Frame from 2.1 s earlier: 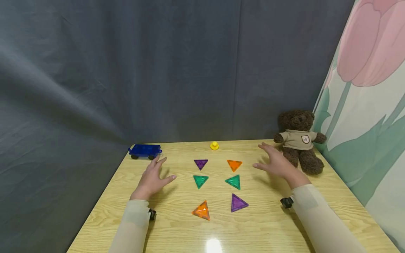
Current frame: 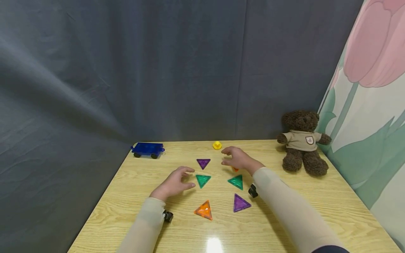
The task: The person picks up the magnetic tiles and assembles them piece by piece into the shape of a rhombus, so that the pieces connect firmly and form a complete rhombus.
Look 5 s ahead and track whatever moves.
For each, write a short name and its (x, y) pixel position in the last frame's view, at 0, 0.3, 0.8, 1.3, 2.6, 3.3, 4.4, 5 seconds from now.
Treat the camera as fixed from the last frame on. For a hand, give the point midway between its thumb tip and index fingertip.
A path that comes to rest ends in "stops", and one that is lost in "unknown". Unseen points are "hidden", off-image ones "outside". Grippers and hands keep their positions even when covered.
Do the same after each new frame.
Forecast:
green triangular magnetic tile: (202, 180) (202, 180) (202, 180) (202, 179) (189, 173) (184, 173) (192, 175) (192, 175)
left hand: (199, 177) (202, 179) (207, 184) (206, 187) (193, 180) (188, 179) (194, 181) (194, 181)
right hand: (226, 157) (222, 158) (218, 159) (216, 160) (211, 164) (211, 167) (215, 162) (214, 165)

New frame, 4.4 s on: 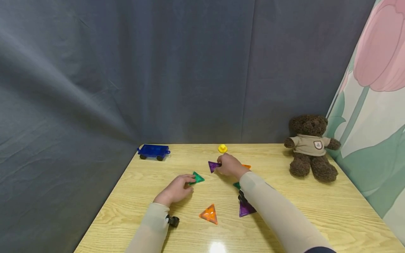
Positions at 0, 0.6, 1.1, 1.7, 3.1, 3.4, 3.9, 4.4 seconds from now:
green triangular magnetic tile: (197, 178) (198, 178) (198, 179) (198, 178) (205, 178) (207, 178) stops
left hand: (199, 184) (199, 184) (199, 184) (200, 184) (207, 185) (208, 185) stops

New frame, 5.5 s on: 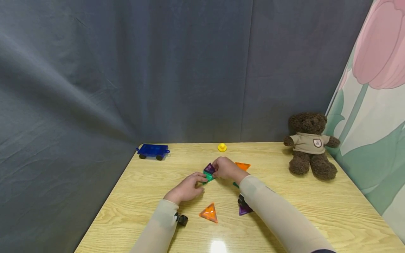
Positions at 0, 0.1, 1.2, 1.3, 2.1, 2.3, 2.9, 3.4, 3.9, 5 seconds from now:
purple triangular magnetic tile: (209, 169) (209, 169) (217, 169) stops
green triangular magnetic tile: (208, 177) (208, 177) (215, 177) stops
orange triangular magnetic tile: (209, 213) (209, 213) (209, 213) (209, 213) (209, 213) (209, 213) (211, 213) (209, 208) (207, 205) (208, 204)
left hand: (211, 184) (211, 184) (210, 195) (211, 197) (215, 204) (216, 206) (216, 208) (215, 205) stops
right hand: (217, 174) (217, 174) (225, 175) stops

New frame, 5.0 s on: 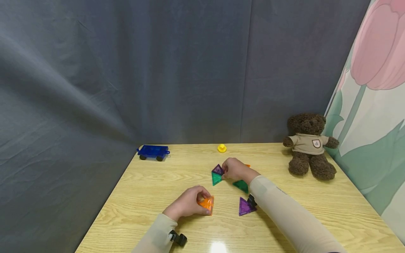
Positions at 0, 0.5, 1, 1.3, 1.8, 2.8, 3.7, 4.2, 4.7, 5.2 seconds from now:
orange triangular magnetic tile: (208, 204) (208, 201) (205, 195) (203, 191) (200, 184) (198, 177) (200, 175) (201, 174) (203, 175) (205, 174)
left hand: (215, 205) (211, 200) (208, 196) (205, 191) (201, 185) (201, 179) (203, 176) (204, 176) (207, 177) (209, 178)

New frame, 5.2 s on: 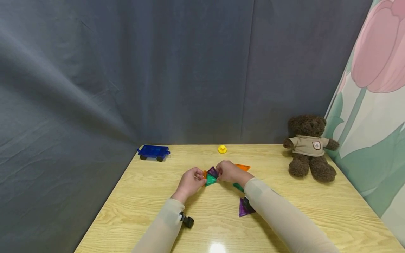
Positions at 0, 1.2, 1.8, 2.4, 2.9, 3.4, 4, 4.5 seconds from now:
purple triangular magnetic tile: (213, 172) (212, 175) (212, 175) (212, 176) (212, 176) (211, 176) (204, 176) (197, 175)
green triangular magnetic tile: (211, 180) (211, 181) (212, 181) (211, 182) (212, 182) (211, 182) (204, 182) (197, 180)
orange triangular magnetic tile: (205, 175) (207, 176) (207, 176) (206, 177) (206, 177) (205, 177) (197, 177) (191, 176)
left hand: (210, 178) (212, 179) (212, 178) (213, 177) (212, 178) (211, 179) (204, 179) (197, 178)
right hand: (221, 179) (220, 179) (220, 180) (220, 181) (224, 178) (236, 177) (248, 177) (249, 180)

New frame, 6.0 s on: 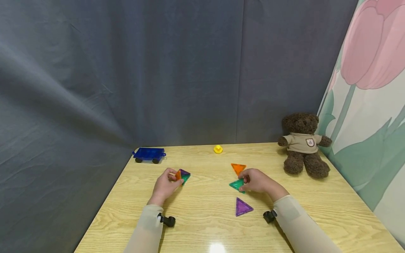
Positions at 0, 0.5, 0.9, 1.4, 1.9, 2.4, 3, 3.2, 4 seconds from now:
green triangular magnetic tile: (239, 186) (240, 186) (243, 183) (245, 179) (252, 177) (257, 180) (262, 180) stops
left hand: (185, 177) (184, 177) (184, 176) (190, 173) (207, 181) (226, 195) (241, 209) (244, 212) (246, 218)
right hand: (243, 185) (245, 186) (248, 181) (251, 177) (258, 174) (265, 178) (270, 179) stops

